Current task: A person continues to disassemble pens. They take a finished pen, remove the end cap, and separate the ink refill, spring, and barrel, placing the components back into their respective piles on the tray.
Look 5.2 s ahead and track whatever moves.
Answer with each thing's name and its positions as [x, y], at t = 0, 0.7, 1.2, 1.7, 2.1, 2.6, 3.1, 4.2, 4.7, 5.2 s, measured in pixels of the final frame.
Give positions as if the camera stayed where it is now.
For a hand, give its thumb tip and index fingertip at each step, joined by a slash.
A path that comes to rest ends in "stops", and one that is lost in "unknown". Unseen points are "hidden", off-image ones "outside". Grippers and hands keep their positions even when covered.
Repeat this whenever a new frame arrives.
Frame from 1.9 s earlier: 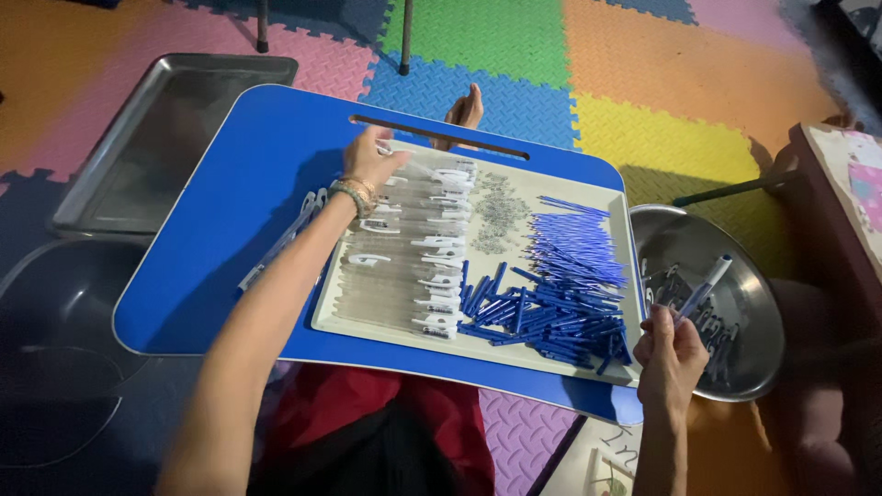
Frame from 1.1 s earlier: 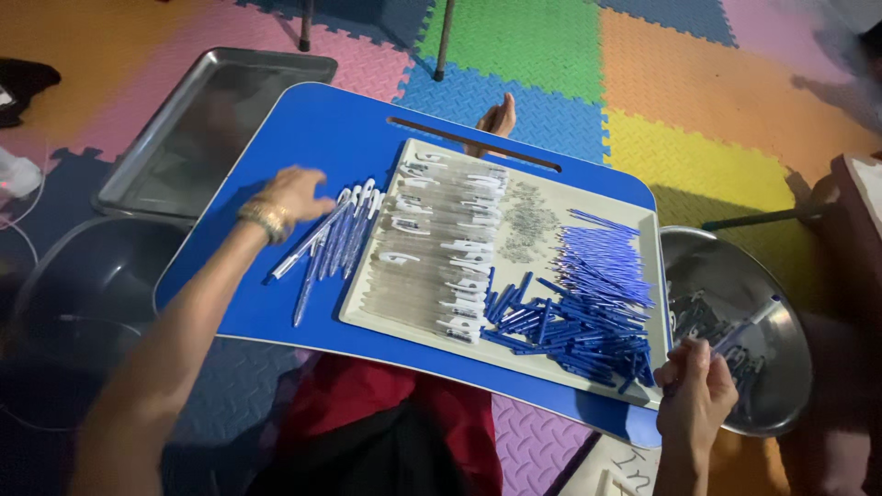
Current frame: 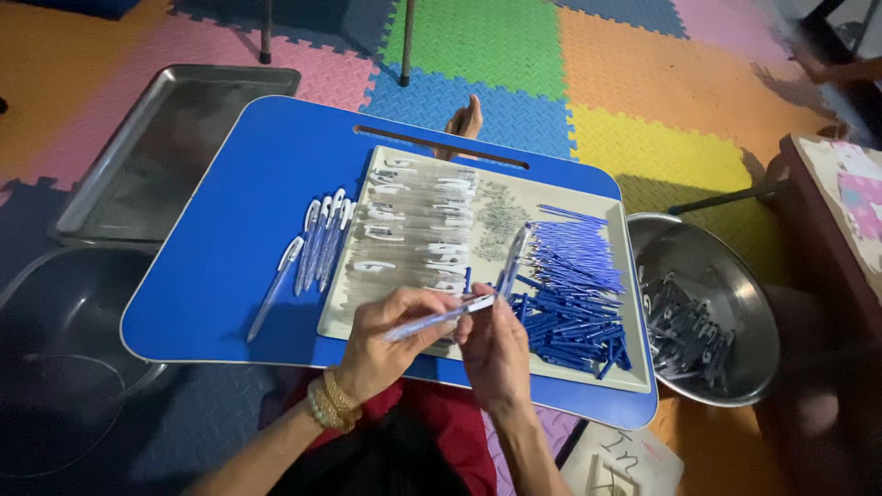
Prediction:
clear pen with white clip and blue end: [511, 265] [612, 301] [572, 353] [573, 372] [543, 386] [574, 285] [644, 261] [537, 292] [601, 291] [613, 287]
clear pen with white clip: [438, 318] [454, 343] [457, 345] [457, 349] [449, 351] [446, 387] [425, 396] [432, 264] [439, 268] [499, 289]
left hand: [453, 332]/[444, 309] [470, 350]/[483, 324] [473, 354]/[489, 326] [475, 352]/[487, 327] [467, 350]/[477, 331] [465, 393]/[488, 346] [443, 397]/[470, 327] [479, 319]/[469, 313] [417, 265]/[429, 270] [496, 302]/[508, 284]
right hand: [495, 303]/[472, 288] [588, 310]/[544, 311] [504, 337]/[508, 332] [494, 340]/[504, 338] [492, 344]/[487, 342] [525, 306]/[508, 317] [600, 283]/[594, 284] [504, 305]/[482, 301] [554, 317]/[543, 316] [572, 316]/[560, 315]

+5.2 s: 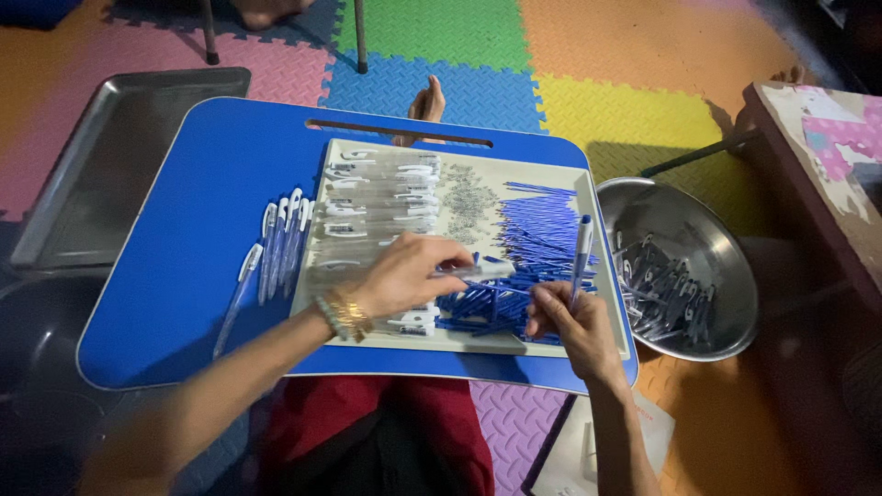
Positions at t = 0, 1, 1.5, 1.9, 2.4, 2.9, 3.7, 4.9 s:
clear pen with white clip and blue end: [580, 258] [592, 221] [634, 285] [598, 302] [579, 308] [580, 313] [580, 309] [522, 321]
clear pen with white clip: [466, 273] [453, 194] [354, 93] [345, 156] [368, 205] hidden hidden hidden
clear pen with white clip: [237, 298] [237, 298] [237, 298] [237, 298] [237, 298] [215, 296] [179, 293] [376, 333]
left hand: [462, 288]/[473, 268] [461, 205]/[468, 193] [362, 126]/[350, 69] [376, 162]/[349, 137] [373, 199]/[350, 197] [311, 205]/[312, 199] [241, 264]/[248, 249] [409, 322]/[431, 296]
right hand: [542, 292]/[531, 292] [587, 243]/[589, 240] [594, 299]/[570, 317] [564, 317]/[545, 332] [548, 325]/[531, 341] [549, 328]/[532, 346] [550, 325]/[535, 359] [459, 322]/[460, 314]

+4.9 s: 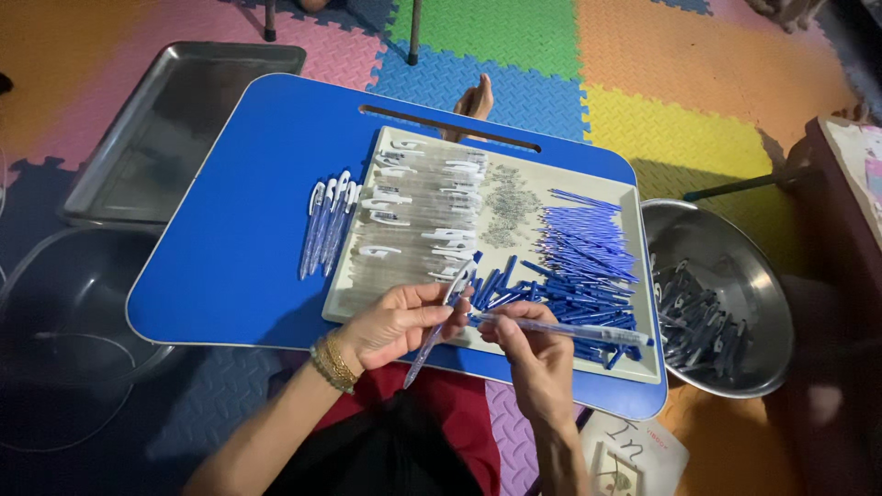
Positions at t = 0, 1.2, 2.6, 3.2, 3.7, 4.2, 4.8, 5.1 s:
clear pen with white clip and blue end: [565, 329] [506, 422] [606, 267] [603, 288] [575, 274] [633, 281] [679, 269] [659, 256]
clear pen with white clip: [441, 321] [455, 339] [451, 388] [498, 288] [460, 206] [462, 220] [510, 229] [510, 224]
thin blue ink refill: hidden hidden hidden hidden hidden [539, 277] [607, 284] [602, 272]
left hand: [449, 315]/[473, 293] [466, 333]/[480, 311] [463, 384]/[493, 325] [495, 287]/[509, 289] [493, 249]/[489, 256] [450, 230]/[468, 229] [500, 226]/[502, 230] [505, 211]/[505, 222]
right hand: [500, 322]/[502, 315] [464, 337]/[478, 325] [602, 296]/[596, 307] [564, 296]/[540, 301] [539, 287]/[525, 289] [585, 295]/[575, 303] [648, 288]/[643, 294] [635, 278]/[637, 280]

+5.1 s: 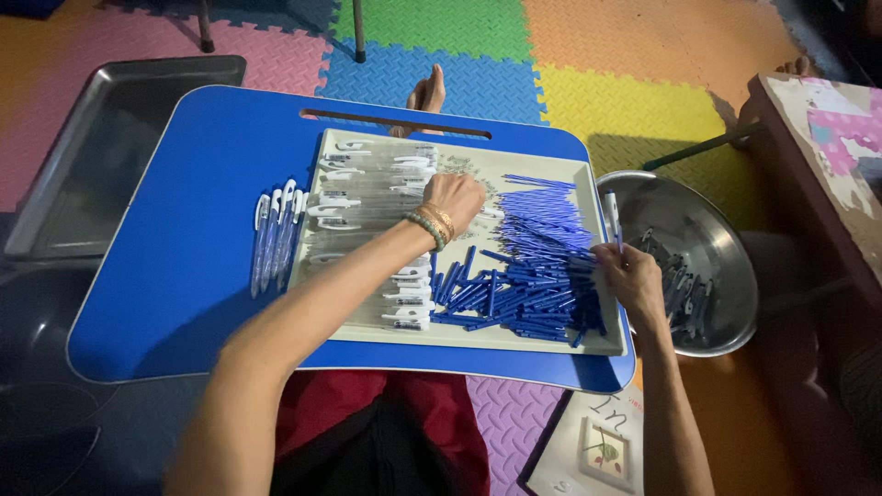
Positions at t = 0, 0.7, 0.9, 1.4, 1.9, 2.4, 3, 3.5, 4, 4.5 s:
clear pen with white clip and blue end: [615, 227] [675, 283] [674, 283] [674, 281] [674, 283] [677, 278] [706, 316] [535, 297] [522, 297] [524, 298]
clear pen with white clip: [466, 212] [344, 155] [317, 243] [354, 276] [345, 289] stops
clear pen with white clip: [258, 245] [258, 245] [258, 245] [258, 245] [258, 245] [263, 239] [306, 229] [406, 302] [413, 310] [416, 318]
blue plastic end cap: hidden hidden hidden hidden hidden hidden hidden [431, 223] [444, 237] [447, 246]
left hand: [463, 200]/[465, 211] [358, 175]/[370, 152] [329, 224]/[326, 207] [353, 265]/[320, 241] [294, 271]/[278, 238] [274, 235]/[261, 232] [316, 240]/[324, 222] [413, 295]/[435, 269] [423, 306]/[442, 286] [429, 317]/[452, 292]
right hand: [594, 251]/[597, 253] [636, 291]/[624, 295] [634, 289]/[620, 293] [632, 290]/[620, 290] [631, 293]/[618, 299] [635, 294]/[622, 296] [683, 302]/[635, 292] [470, 290]/[471, 281] [456, 290]/[459, 285] [456, 294]/[460, 294]

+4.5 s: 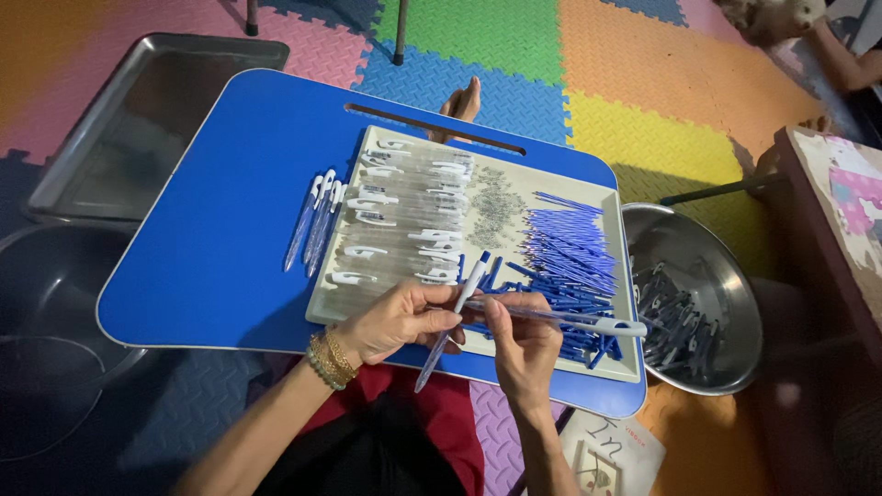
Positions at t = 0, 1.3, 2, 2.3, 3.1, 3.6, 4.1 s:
clear pen with white clip and blue end: [558, 317] [574, 229] [582, 268] [543, 266] [600, 248] [664, 241] [689, 268]
clear pen with white clip: [451, 322] [442, 385] [432, 395] [433, 397] [438, 398] [431, 399] [466, 269]
thin blue ink refill: hidden hidden hidden [491, 319] [526, 318] [597, 279] hidden
blue plastic end cap: [485, 256] [510, 298] hidden hidden hidden hidden hidden
left hand: [461, 324]/[483, 302] [457, 383]/[492, 317] [446, 393]/[477, 326] [449, 394]/[480, 328] [454, 397]/[486, 336] [447, 397]/[486, 338] [457, 282]/[501, 239]
right hand: [492, 305]/[494, 305] [545, 258]/[522, 277] [567, 303]/[566, 304] [538, 301]/[534, 298] [576, 279]/[566, 291] [635, 260]/[620, 276] [662, 287]/[662, 287]

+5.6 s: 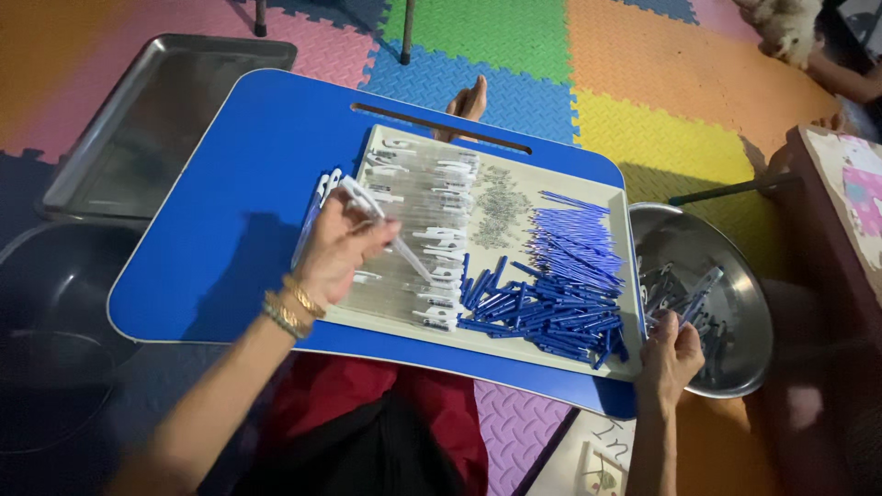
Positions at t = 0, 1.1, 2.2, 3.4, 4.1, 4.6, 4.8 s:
clear pen with white clip and blue end: [696, 299] [692, 299] [742, 342] [554, 315] [550, 261] [585, 237] [606, 235]
clear pen with white clip: [389, 231] [388, 280] hidden hidden hidden hidden hidden
clear pen with white clip: [310, 218] [310, 218] [365, 242] [441, 317] [444, 343] [437, 380] [429, 389]
blue plastic end cap: hidden hidden hidden [477, 251] [494, 281] [515, 296] [537, 288]
left hand: [400, 223]/[368, 194] [400, 290]/[345, 227] [370, 247]/[377, 237] [452, 316]/[468, 292] [462, 340]/[484, 312] [449, 379]/[487, 319] [445, 385]/[483, 325]
right hand: [669, 314]/[662, 320] [666, 316]/[656, 329] [729, 344]/[684, 333] [486, 301]/[491, 298] [509, 281]/[491, 270] [554, 256]/[541, 274] [574, 254]/[555, 269]

